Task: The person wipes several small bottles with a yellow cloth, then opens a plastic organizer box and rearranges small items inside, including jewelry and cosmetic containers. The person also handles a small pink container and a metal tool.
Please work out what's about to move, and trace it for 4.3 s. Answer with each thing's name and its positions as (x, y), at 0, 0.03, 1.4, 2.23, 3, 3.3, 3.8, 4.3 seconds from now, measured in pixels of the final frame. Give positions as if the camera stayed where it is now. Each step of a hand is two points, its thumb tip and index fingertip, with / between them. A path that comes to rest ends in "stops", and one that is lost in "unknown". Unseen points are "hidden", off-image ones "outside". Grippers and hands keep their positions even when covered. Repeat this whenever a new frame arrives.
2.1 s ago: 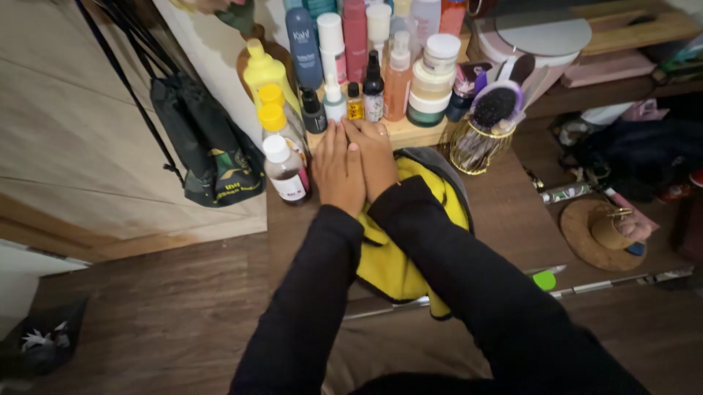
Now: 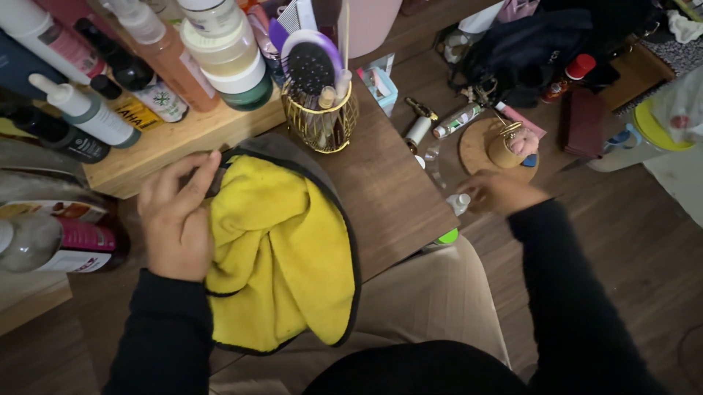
yellow and grey cloth: (280, 250) (282, 248) (293, 268) (343, 368) (336, 329) (319, 337) (232, 309) (249, 296)
small clear bottle with white cap: (458, 204) (460, 203) (393, 305) hidden outside outside (301, 313) (127, 213)
left hand: (193, 202)/(217, 155) (192, 201)/(219, 156) (224, 225)/(221, 259) outside (313, 363)/(317, 341) (300, 367)/(299, 354) (186, 339)/(180, 340) (239, 335)/(211, 348)
right hand: (473, 212)/(461, 190) (468, 215)/(459, 192) (380, 286)/(357, 240) outside/(341, 270) outside/(331, 352) outside/(326, 332) (315, 259)/(303, 221) (115, 196)/(98, 163)

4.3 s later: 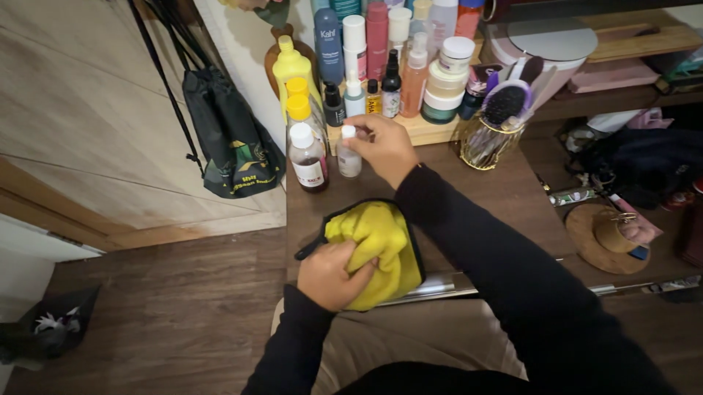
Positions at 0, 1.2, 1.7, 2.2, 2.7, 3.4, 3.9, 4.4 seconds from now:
yellow and grey cloth: (371, 250) (369, 252) (362, 254) (360, 261) (480, 302) (492, 322) (493, 346) (494, 368)
dark bottle with green cap: (547, 281) (547, 281) (547, 281) (626, 260) (590, 306) outside hidden hidden
left hand: (375, 261)/(353, 262) (368, 263)/(346, 266) (356, 260)/(335, 269) (320, 266)/(328, 258) (471, 369)/(465, 310) (456, 345)/(459, 294) (459, 371)/(477, 343) (450, 360)/(454, 360)
right hand: (342, 143)/(346, 121) (512, 164)/(527, 162) (544, 316)/(538, 272) (599, 267)/(591, 254) (470, 365)/(457, 315) outside (527, 387)/(505, 384) (524, 382)/(495, 377)

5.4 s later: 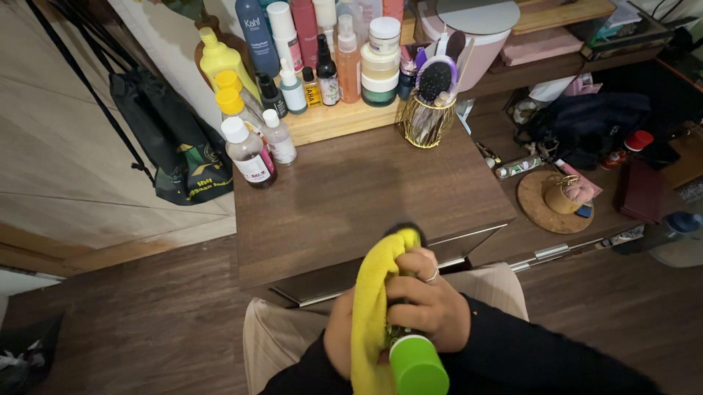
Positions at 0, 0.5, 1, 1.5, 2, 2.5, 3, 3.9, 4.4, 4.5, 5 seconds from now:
yellow and grey cloth: (376, 307) (353, 314) (335, 268) (333, 273) (332, 270) (330, 273) (377, 261) (405, 228) (411, 228) (407, 232) (369, 224)
dark bottle with green cap: (411, 351) (408, 309) (326, 141) (310, 138) (303, 133) (298, 138) stops
red bottle with red cap: (627, 149) (627, 149) (627, 149) (627, 149) (627, 149) (627, 149) (627, 149) (626, 164) (662, 156) (673, 147) (522, 170)
left hand: (344, 283)/(366, 292) (363, 273)/(364, 271) (319, 217)/(322, 235) (318, 215)/(311, 253) (316, 214)/(312, 251) (314, 224)/(316, 232) (370, 208)/(355, 233) (389, 205)/(381, 222) (400, 194)/(384, 214) (398, 190)/(383, 209) (412, 207)/(399, 195)
right hand: (382, 355)/(387, 319) (370, 312)/(375, 296) (316, 153)/(333, 140) (296, 154)/(316, 131) (300, 160)/(318, 129) (324, 172)/(343, 141) (504, 150)/(512, 139) (634, 169)/(645, 153) (674, 151)/(699, 149) (689, 142)/outside (562, 142)/(578, 115)

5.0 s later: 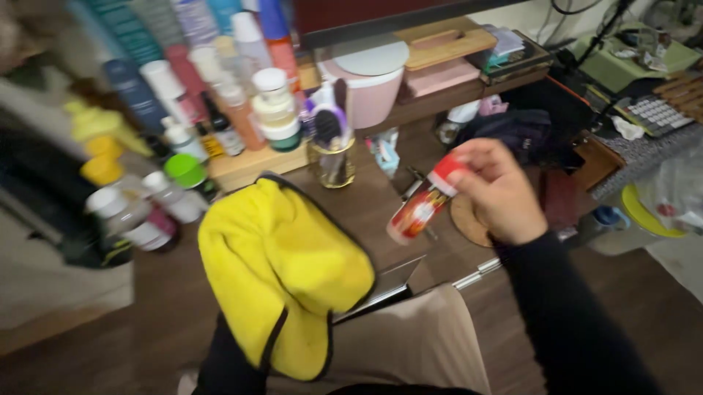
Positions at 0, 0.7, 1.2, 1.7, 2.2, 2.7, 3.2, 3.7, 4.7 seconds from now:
yellow and grey cloth: (280, 274) (282, 390) outside (302, 390) outside outside outside (319, 393) (302, 362)
red bottle with red cap: (426, 200) (278, 345) (277, 381) (271, 365) (282, 390) (315, 375) (317, 376) (327, 354) (318, 317)
left hand: (320, 252)/(313, 238) outside/(268, 352) outside/(275, 376) outside/(280, 365) outside outside/(327, 377) (338, 384)/(305, 341) outside/(315, 350) (282, 332)/(296, 320)
right hand: (449, 173)/(460, 147) (269, 355)/(249, 329) (342, 331)/(339, 332) (354, 319)/(347, 318) outside/(245, 389) (286, 376)/(306, 383) (297, 340)/(322, 355) (344, 304)/(331, 318) (286, 366)/(296, 288)

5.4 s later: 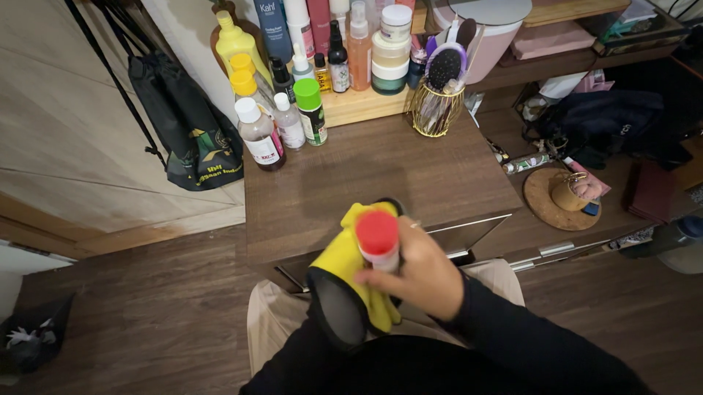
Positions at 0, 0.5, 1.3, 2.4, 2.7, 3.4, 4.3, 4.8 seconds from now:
yellow and grey cloth: (349, 274) (357, 241) (371, 221) (343, 228) (339, 223) (335, 220) (334, 217) (353, 209)
red bottle with red cap: (379, 246) (371, 226) (364, 270) (402, 253) (391, 120) (338, 112) (330, 111) (330, 111)
left hand: (374, 245)/(375, 235) (383, 237)/(372, 217) (347, 242)/(354, 221) (343, 217)/(342, 209) (330, 197)/(321, 194) (331, 196)/(321, 198) (325, 193)/(288, 177) (389, 170)/(386, 164)
right hand: (359, 279)/(373, 234) (381, 259)/(389, 226) (367, 304)/(362, 271) (403, 286)/(386, 267) (374, 146)/(387, 112) (331, 136)/(347, 103) (334, 140)/(350, 104) (345, 146)/(344, 125)

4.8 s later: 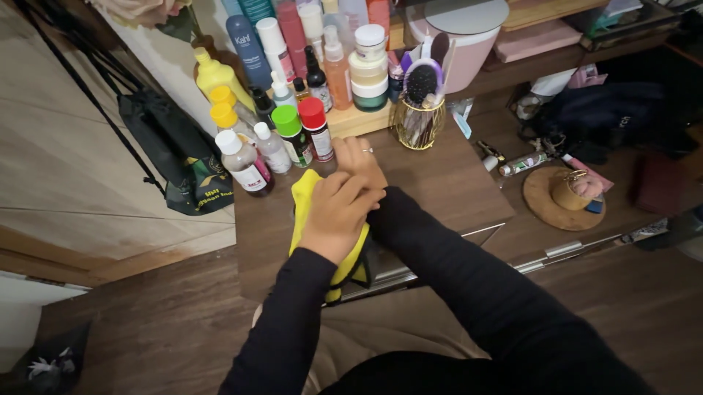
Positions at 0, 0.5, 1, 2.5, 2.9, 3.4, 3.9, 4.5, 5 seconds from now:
yellow and grey cloth: (330, 241) (330, 241) (330, 241) (337, 209) (342, 201) (352, 201) (360, 215) (335, 253) (283, 271)
light blue plastic organizer box: (461, 116) (461, 116) (461, 116) (447, 142) (452, 143) (467, 149) (504, 147) (522, 150) (422, 188)
left hand: (376, 189)/(373, 183) (371, 192)/(367, 193) (159, 247)/(156, 251) (324, 247)/(297, 228) (328, 242)/(300, 219) (332, 234)/(304, 221) (326, 229)/(303, 208) (325, 227)/(323, 202) (269, 244)/(282, 217)
right hand: (335, 163)/(332, 143) (324, 176)/(330, 145) (376, 180)/(372, 168) (451, 141)/(453, 141) (457, 149)/(464, 144) (483, 159)/(490, 151) (532, 153)/(525, 148) (567, 150)/(571, 147) (460, 187)/(457, 181)

